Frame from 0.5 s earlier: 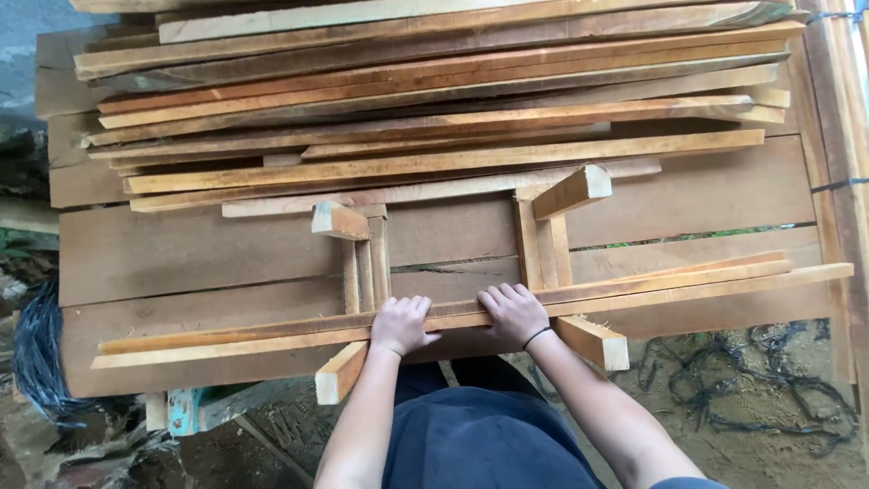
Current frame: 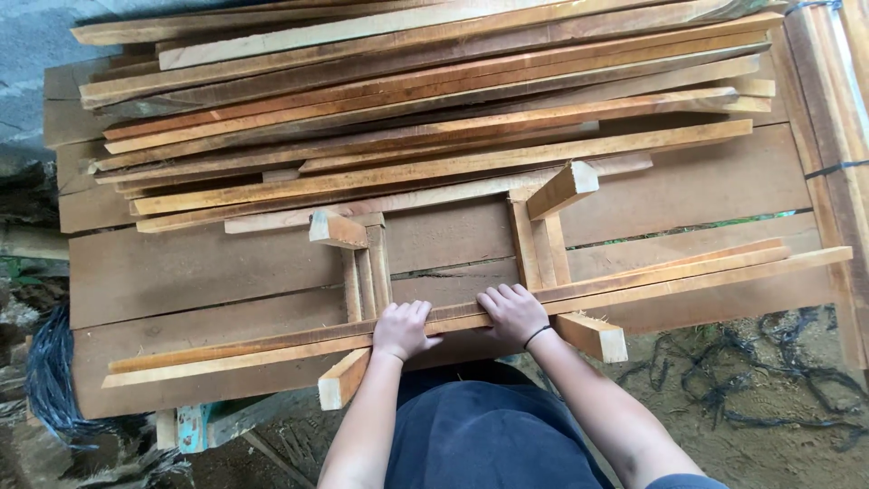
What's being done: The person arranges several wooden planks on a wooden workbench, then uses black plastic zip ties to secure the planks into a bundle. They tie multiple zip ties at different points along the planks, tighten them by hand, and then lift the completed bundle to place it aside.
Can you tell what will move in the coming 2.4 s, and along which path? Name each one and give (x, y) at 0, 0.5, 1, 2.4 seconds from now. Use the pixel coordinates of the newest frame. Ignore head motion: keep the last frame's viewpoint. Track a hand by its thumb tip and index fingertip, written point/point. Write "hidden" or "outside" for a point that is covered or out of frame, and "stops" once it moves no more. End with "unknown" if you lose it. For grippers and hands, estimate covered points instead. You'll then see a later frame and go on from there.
bunch of long orange-brown wooden planks: (444, 88) (444, 88) (444, 88) (447, 134)
left hand: (441, 337)/(425, 309) (446, 330)/(428, 308) (425, 142)/(412, 110) (422, 153)/(401, 128)
right hand: (474, 327)/(486, 300) (470, 327)/(480, 299) (451, 130)/(462, 96) (482, 152)/(480, 108)

